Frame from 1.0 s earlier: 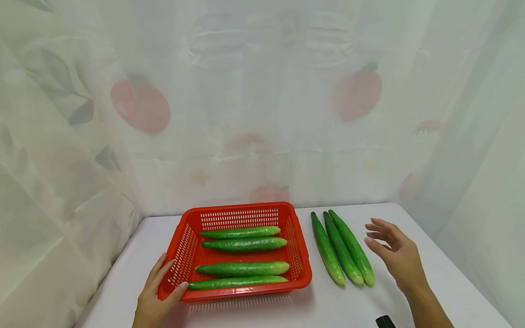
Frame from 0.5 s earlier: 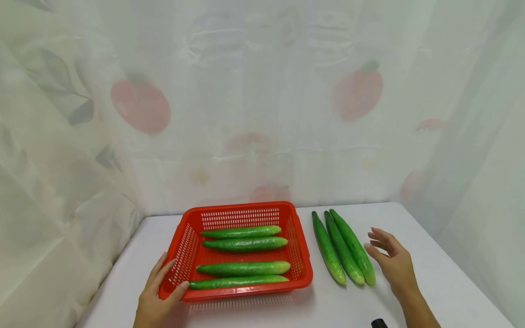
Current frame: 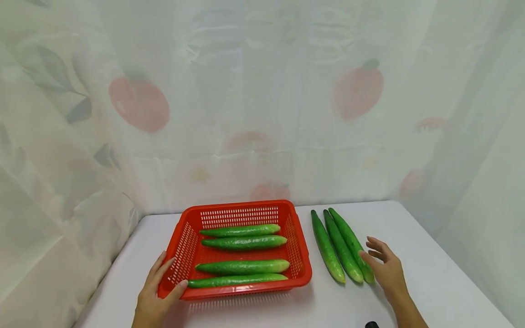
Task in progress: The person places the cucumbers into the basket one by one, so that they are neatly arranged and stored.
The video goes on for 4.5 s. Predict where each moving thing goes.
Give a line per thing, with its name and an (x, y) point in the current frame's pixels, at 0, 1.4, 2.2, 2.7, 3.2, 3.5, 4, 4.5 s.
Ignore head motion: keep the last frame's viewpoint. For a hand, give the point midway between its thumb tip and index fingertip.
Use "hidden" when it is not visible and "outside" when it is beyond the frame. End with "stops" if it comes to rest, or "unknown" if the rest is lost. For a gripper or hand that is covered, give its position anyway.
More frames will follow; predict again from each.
long green cucumber: (352, 243) (355, 240) (365, 233) (358, 229) (352, 225) (343, 221) (337, 216) (326, 212)
right hand: (360, 245) (361, 255) (377, 248) (372, 243) (367, 238) (363, 234) (359, 227) (352, 222)

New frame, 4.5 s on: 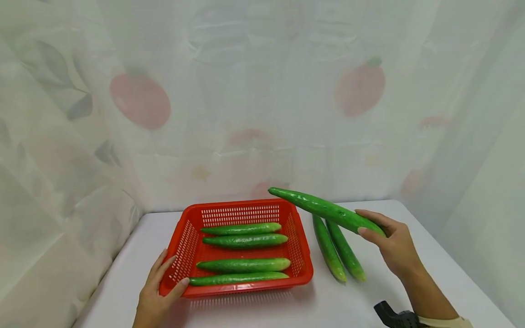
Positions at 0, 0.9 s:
long green cucumber: (328, 211) (288, 215)
right hand: (354, 221) (316, 220)

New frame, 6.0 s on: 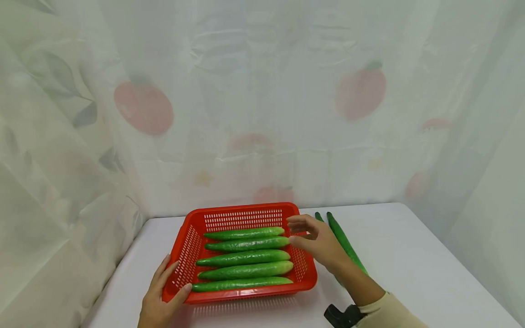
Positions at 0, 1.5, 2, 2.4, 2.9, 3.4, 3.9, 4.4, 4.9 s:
right hand: (283, 231) (339, 229) (354, 230) (360, 236) (358, 244) (354, 252) (349, 257) (353, 258) (365, 255)

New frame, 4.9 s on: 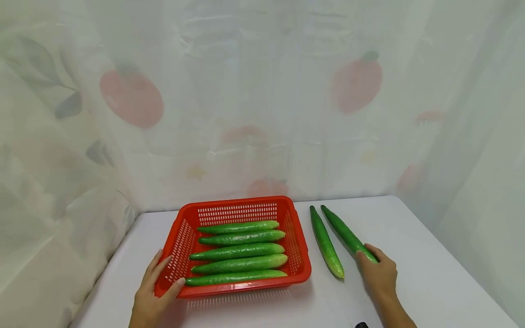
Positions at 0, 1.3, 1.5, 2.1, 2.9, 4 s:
long green cucumber: (349, 238) (349, 215) (348, 213) (341, 208) (317, 210) (270, 217)
right hand: (358, 248) (366, 230) (365, 228) (362, 224) (340, 221) (295, 219)

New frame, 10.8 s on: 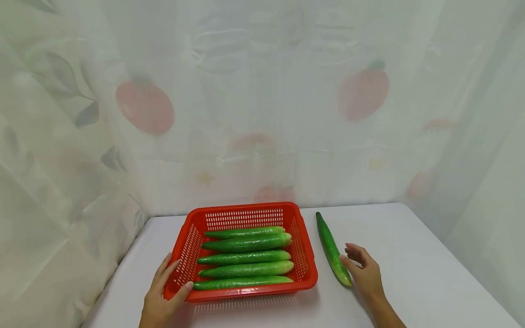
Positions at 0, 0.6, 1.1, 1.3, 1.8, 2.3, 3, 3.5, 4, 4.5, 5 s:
long green cucumber: (331, 250) (331, 250) (330, 248) (331, 248) (334, 246) (336, 238) (335, 224) (321, 219) (313, 214) (292, 215) (275, 219)
right hand: (339, 252) (332, 255) (336, 259) (339, 259) (344, 257) (346, 251) (348, 238) (340, 232) (334, 227) (318, 227) (302, 226)

